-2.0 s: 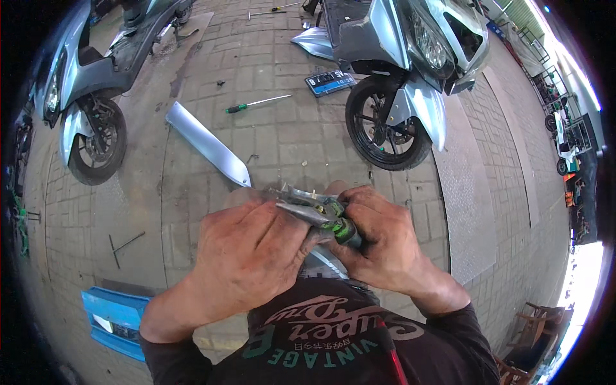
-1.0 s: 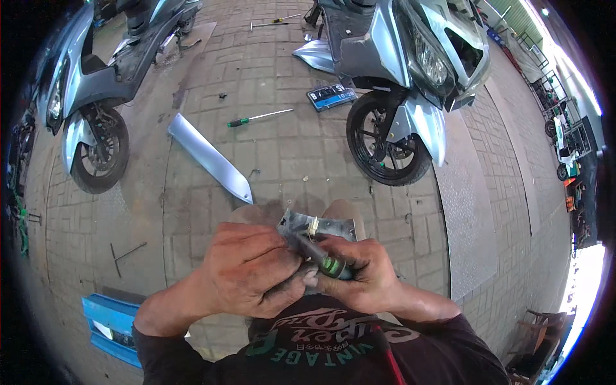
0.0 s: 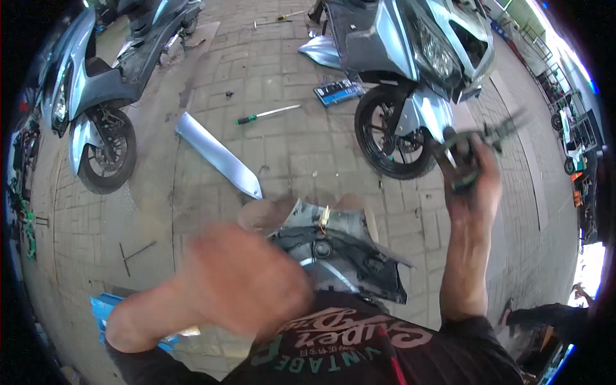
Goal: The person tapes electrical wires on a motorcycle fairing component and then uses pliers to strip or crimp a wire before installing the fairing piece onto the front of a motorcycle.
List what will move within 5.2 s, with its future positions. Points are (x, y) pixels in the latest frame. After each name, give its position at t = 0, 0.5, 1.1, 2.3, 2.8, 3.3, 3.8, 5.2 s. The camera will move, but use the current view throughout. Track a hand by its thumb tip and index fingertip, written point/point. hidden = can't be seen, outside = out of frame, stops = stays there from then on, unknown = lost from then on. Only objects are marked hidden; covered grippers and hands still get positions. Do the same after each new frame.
green-handled pliers: (476, 144) (417, 217) hidden hidden hidden hidden hidden hidden
purple wire: hidden hidden hidden (349, 205) (320, 202) (301, 216) (283, 231) hidden
short wire with brass connector: hidden (291, 202) (280, 203) (280, 211) (304, 223) (276, 237) (273, 234) hidden
left hand: (273, 291)/(268, 290) (301, 243)/(299, 194) (266, 194)/(279, 177) (265, 213)/(268, 178) (278, 230)/(267, 214) (278, 236)/(264, 230) (278, 240)/(256, 233) (297, 250)/(286, 234)
right hand: (473, 136)/(465, 128) (415, 224)/(413, 230) (416, 195)/(417, 187) (339, 218)/(331, 198) (329, 215)/(325, 188) (307, 238)/(299, 219) (308, 244)/(295, 220) (330, 232)/(319, 229)

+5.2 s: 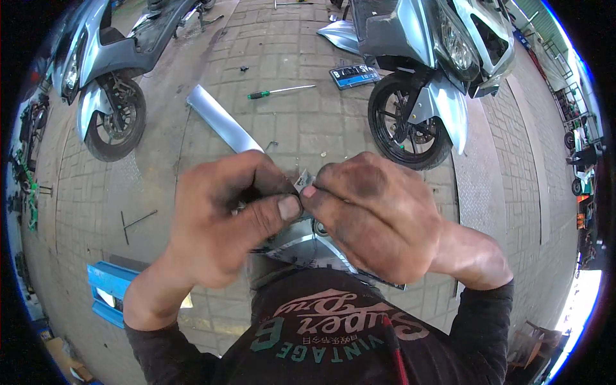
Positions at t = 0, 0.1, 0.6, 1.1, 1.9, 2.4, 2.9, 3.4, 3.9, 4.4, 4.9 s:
purple wire: hidden hidden (340, 203) (335, 197) (322, 209) (313, 216) (305, 200) (328, 209) (335, 220) (333, 218) (311, 211)
short wire with brass connector: hidden hidden hidden hidden hidden hidden (289, 205) (301, 207) (307, 221) (309, 219) (301, 213)
left hand: (292, 214)/(283, 196) (297, 223)/(291, 204) (300, 219)/(298, 203) (287, 214)/(288, 194) (292, 213)/(286, 190) (264, 219)/(284, 219) (285, 211)/(268, 192) (291, 211)/(287, 199) (296, 230)/(301, 212) (311, 228)/(302, 204) (303, 222)/(293, 198)
right hand: (331, 199)/(318, 191) (334, 205)/(322, 198) (338, 217)/(330, 201) (327, 215)/(321, 204) (317, 206)/(313, 196) (316, 227)/(312, 223) (312, 217)/(311, 198) (321, 217)/(321, 202) (329, 229)/(321, 214) (332, 223)/(326, 209) (326, 221)/(324, 207)

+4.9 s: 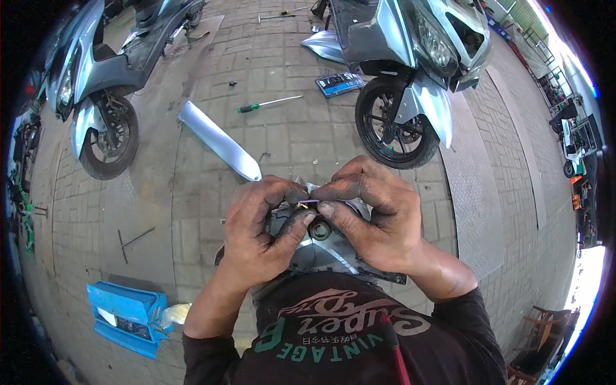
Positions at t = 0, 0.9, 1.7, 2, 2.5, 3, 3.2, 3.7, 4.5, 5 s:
purple wire: (312, 201) (309, 200) (294, 225) (305, 255) (292, 229) (246, 205) (246, 211) (245, 230) (250, 206) (271, 206)
black electrical tape roll: (321, 230) (321, 230) (322, 230) (323, 230) (323, 248) (320, 230) (326, 224) (329, 231) (335, 240) (342, 242)
left hand: (304, 214)/(294, 191) (292, 218)/(294, 194) (281, 252)/(273, 245) (280, 267)/(273, 263) (264, 244)/(259, 245) (300, 247)/(289, 211) (296, 251)/(290, 211) (313, 249)/(311, 229) (315, 253)/(305, 226) (309, 251)/(304, 243)
right hand: (327, 209)/(324, 195) (327, 203)/(320, 190) (289, 225)/(287, 216) (332, 247)/(327, 238) (330, 259)/(327, 247) (338, 224)/(321, 228) (339, 226)/(324, 226) (345, 223)/(330, 236) (333, 265)/(343, 241) (329, 250)/(328, 225)

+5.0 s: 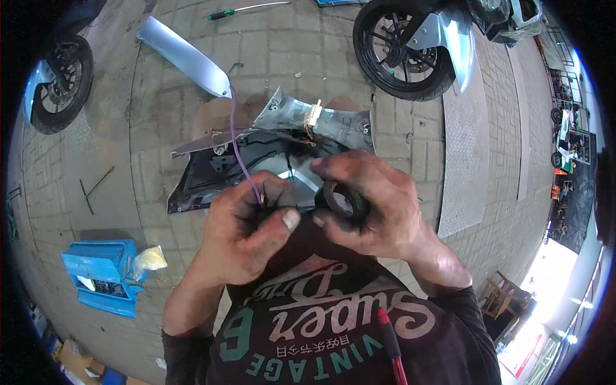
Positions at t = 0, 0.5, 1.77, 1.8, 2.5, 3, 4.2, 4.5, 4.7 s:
purple wire: (235, 144) (261, 216) (294, 142) (296, 140) (322, 132) (322, 130) (326, 136) (313, 140) (343, 178)
black electrical tape roll: (342, 202) (326, 181) hidden hidden hidden hidden hidden (296, 187) (287, 142)
left hand: (295, 218)/(286, 205) (264, 183)/(269, 143) (275, 202)/(253, 172) (275, 202)/(252, 172) (273, 207)/(257, 172) (265, 203)/(236, 163) (268, 205)/(260, 170) (261, 190)/(254, 182) (266, 193)/(256, 179)
right hand: (323, 216)/(326, 179) (311, 196)/(305, 173) (283, 180)/(283, 172) (282, 180)/(282, 173) (284, 171)/(284, 168) (277, 178)/(285, 156) (271, 182)/(283, 164) (280, 204)/(294, 170) (289, 187)/(304, 157)

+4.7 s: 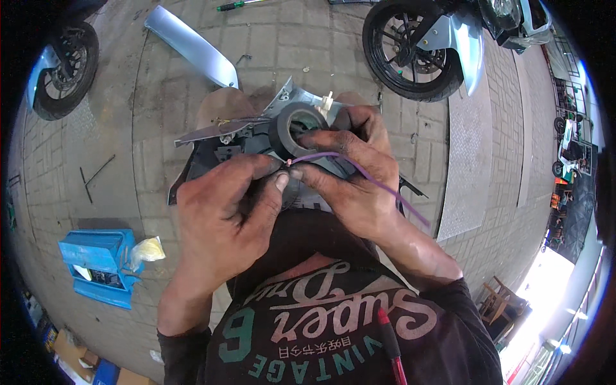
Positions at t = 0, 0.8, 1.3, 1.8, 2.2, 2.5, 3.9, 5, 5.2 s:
purple wire: (358, 168) (331, 121) (314, 94) (302, 97) (300, 88) hidden (291, 109) (352, 74) (363, 69)
black electrical tape roll: (300, 131) (246, 119) (269, 139) (283, 139) (250, 99) (260, 90) (251, 73) (265, 68) (277, 103)
left hand: (277, 181)/(268, 166) (262, 180)/(269, 162) (238, 146)/(217, 121) (253, 160)/(247, 147) (258, 150)/(245, 145) (253, 150)/(253, 138) (260, 127)/(252, 115) (241, 99)/(225, 77) (242, 103)/(239, 83)
right hand: (300, 176)/(317, 147) (262, 154)/(257, 134) (312, 146)/(292, 137) (283, 178)/(293, 142) (280, 147)/(295, 106) (262, 127)/(267, 97) (272, 158)/(270, 101) (315, 61)/(280, 66) (272, 131)/(285, 109)

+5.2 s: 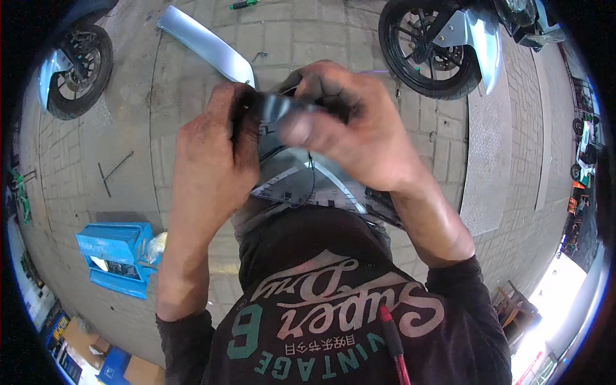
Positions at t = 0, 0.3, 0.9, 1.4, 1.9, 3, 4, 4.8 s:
purple wire: (371, 72) (309, 71) (266, 113) (281, 92) (288, 91) (296, 72) (216, 35) (153, 101)
short wire with brass connector: hidden hidden (280, 197) (267, 197) hidden hidden (230, 158) hidden
black electrical tape roll: (281, 111) (297, 124) (291, 149) (291, 142) (300, 142) (306, 147) (337, 176) hidden
left hand: (249, 110)/(245, 90) (263, 120)/(262, 116) (272, 185)/(260, 159) (273, 179)/(259, 145) (259, 154)/(253, 133) (260, 144)/(252, 125) (221, 113)/(212, 90) (250, 134)/(230, 115)
right hand: (274, 141)/(292, 115) (292, 161)/(308, 124) (302, 183)/(305, 152) (301, 185)/(311, 148) (295, 182)/(320, 140) (287, 145)/(288, 123) (327, 180)/(326, 170) (257, 163)/(259, 132)

